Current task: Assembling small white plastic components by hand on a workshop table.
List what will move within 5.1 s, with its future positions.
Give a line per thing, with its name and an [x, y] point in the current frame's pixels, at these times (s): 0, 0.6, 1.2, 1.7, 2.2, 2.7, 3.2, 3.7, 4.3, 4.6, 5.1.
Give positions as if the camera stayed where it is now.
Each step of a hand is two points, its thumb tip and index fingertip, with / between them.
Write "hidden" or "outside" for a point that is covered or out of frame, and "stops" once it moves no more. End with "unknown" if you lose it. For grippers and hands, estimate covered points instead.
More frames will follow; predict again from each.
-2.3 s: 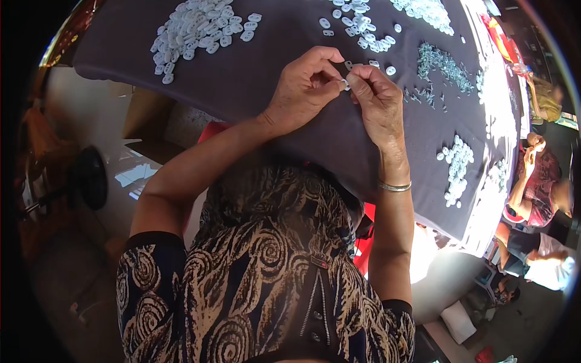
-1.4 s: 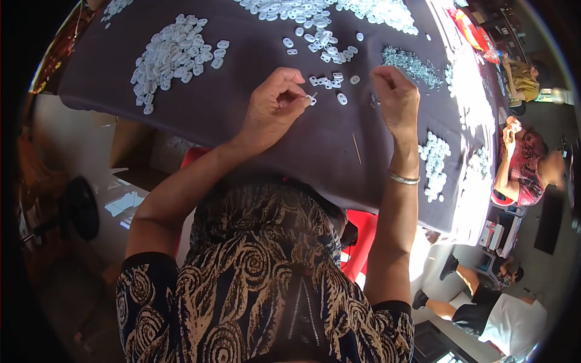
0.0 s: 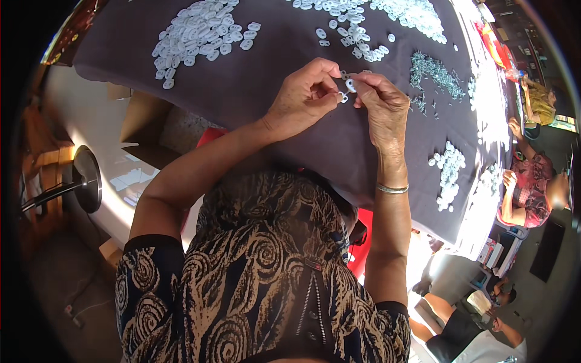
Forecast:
white oval plastic shell: [350, 85] [351, 85] [351, 85] [342, 90] [344, 88] [349, 92] [341, 100] [338, 106] [283, 59] [257, 39] [257, 39]
left hand: [340, 98]/[339, 77] [340, 98]/[340, 77] [340, 98]/[339, 77] [338, 97]/[338, 76] [340, 93]/[340, 71] [342, 90]/[346, 76] [339, 97]/[347, 78] [334, 95]/[352, 82] [287, 51]/[289, 44] [279, 35]/[279, 26] [320, 78]/[325, 75]
right hand: [357, 83]/[355, 77] [358, 85]/[356, 79] [359, 85]/[357, 79] [349, 88]/[348, 83] [338, 102]/[346, 84] [341, 98]/[350, 85] [327, 105]/[344, 93] [323, 106]/[340, 107] [392, 86]/[394, 97] [388, 89]/[388, 86] [366, 80]/[373, 79]

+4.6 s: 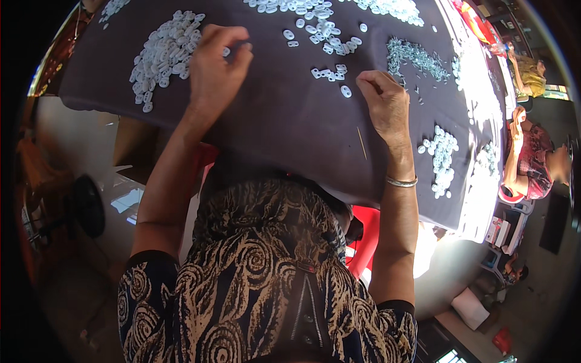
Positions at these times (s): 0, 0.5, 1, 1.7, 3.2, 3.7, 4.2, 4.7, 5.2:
small white plastic insert: [340, 76] [339, 74] [326, 85] [313, 101] [317, 99] [314, 93] stops
left hand: [245, 44]/[243, 35] [292, 81]/[295, 77] [308, 91]/[314, 70] [307, 102]/[315, 80] [314, 99]/[318, 84] [311, 94]/[313, 76] [312, 96]/[315, 76] [311, 96]/[313, 75] [311, 97]/[310, 78]
right hand: [365, 81]/[365, 77] [342, 75]/[349, 72] [334, 88]/[335, 85] [335, 104]/[333, 99] [372, 103]/[375, 105] [328, 82]/[323, 77] [324, 85]/[319, 86] [320, 86]/[318, 89] [327, 89]/[324, 88]

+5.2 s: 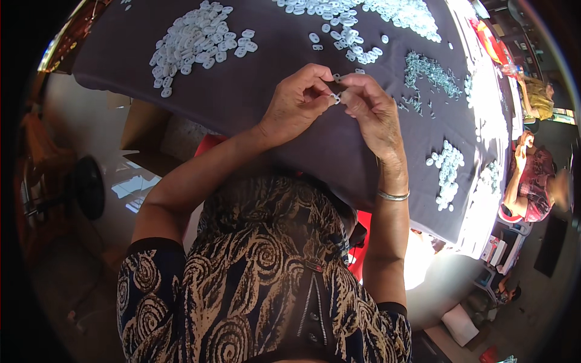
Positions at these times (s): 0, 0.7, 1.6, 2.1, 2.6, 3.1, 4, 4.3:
small white plastic insert: [335, 98] [319, 77] [317, 75] [319, 76] [316, 78] [316, 88] [326, 69] [332, 65]
tiny metal spring pin: [337, 94] [322, 72] [319, 69] [321, 70] hidden hidden [327, 64] hidden
left hand: [331, 100]/[332, 82] [318, 79]/[316, 63] [316, 78]/[316, 63] [317, 79]/[315, 64] [314, 84]/[310, 73] [313, 93]/[312, 79] [321, 75]/[320, 61] [329, 70]/[327, 58]
right hand: [347, 94]/[344, 92] [371, 92]/[373, 85] [355, 85]/[357, 78] [343, 79]/[343, 71] [354, 86]/[353, 77] [325, 92]/[321, 77] [381, 82]/[384, 76] [383, 79]/[385, 78]

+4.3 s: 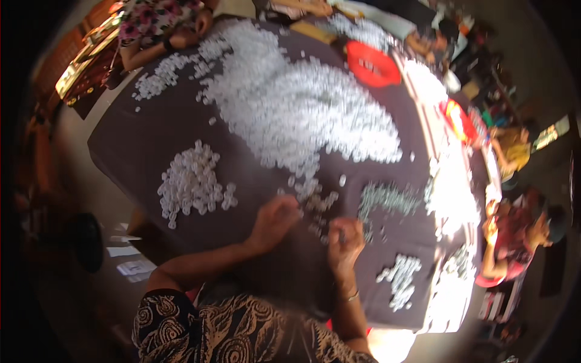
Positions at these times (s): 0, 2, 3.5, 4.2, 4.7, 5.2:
small white plastic insert: [300, 213] [270, 210] [265, 216] [315, 221] stops
white oval plastic shell: [281, 192] [281, 192] [285, 188] [326, 213] [320, 215] [319, 217]
left hand: [298, 216]/[296, 207] [267, 212]/[264, 200] [264, 219]/[260, 206] [313, 224]/[312, 205] stops
right hand: [340, 222]/[341, 222] [322, 224]/[323, 219] [290, 190]/[288, 185] [330, 211]/[327, 208] [327, 213]/[324, 209] [326, 214]/[323, 210]

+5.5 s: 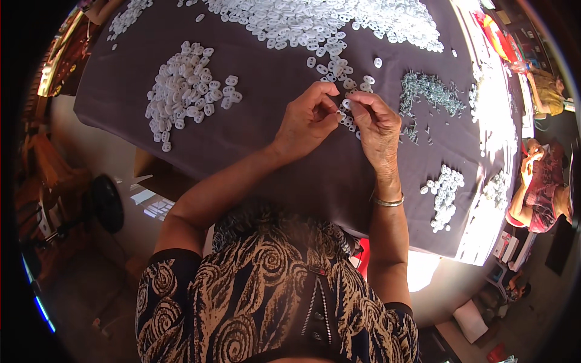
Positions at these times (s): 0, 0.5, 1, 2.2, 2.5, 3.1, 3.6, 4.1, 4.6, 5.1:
white oval plastic shell: [347, 104] [343, 108] [342, 109] [338, 122] [336, 124] [294, 148] [269, 119] [243, 90] stops
left hand: [339, 117]/[337, 93] [338, 116]/[338, 92] [337, 114]/[336, 91] [335, 117]/[340, 98] [331, 119]/[345, 101] [290, 136]/[301, 114] [246, 89]/[245, 82] [332, 118]/[341, 111] [336, 117]/[340, 109] [347, 120]/[350, 118]
right hand: [355, 103]/[352, 97] [351, 106]/[349, 100] [344, 118]/[344, 106] [327, 127]/[340, 114] [324, 128]/[340, 124] [292, 151]/[308, 146] [381, 135]/[386, 131] [376, 118]/[383, 111] [354, 127]/[357, 117] [352, 128]/[354, 121]

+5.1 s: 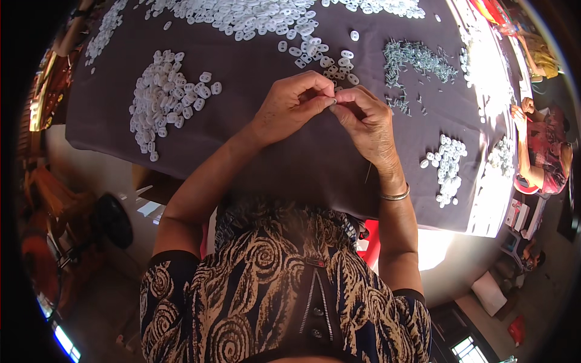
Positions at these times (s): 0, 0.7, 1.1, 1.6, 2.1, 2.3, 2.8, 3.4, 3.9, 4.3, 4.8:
small white plastic insert: [332, 101] [333, 103] [333, 102] [332, 100] [334, 103] hidden hidden hidden [332, 99] [327, 99] [323, 86]
left hand: [329, 100]/[331, 97] [328, 99]/[337, 93] [327, 99]/[337, 84] [328, 98]/[331, 74] [323, 105]/[325, 78] [322, 103]/[324, 76] [323, 104]/[326, 77] [325, 106]/[331, 99] [321, 101]/[332, 94] [319, 99]/[327, 92] [319, 89]/[324, 81]
right hand: [337, 108]/[338, 100] [340, 103]/[342, 100] [339, 100]/[344, 91] [339, 104]/[341, 96] [340, 108]/[343, 102] [339, 106]/[343, 101] [338, 105]/[339, 102] [339, 105]/[341, 106] [335, 100]/[338, 102] [341, 103]/[343, 99] [405, 117]/[406, 115]

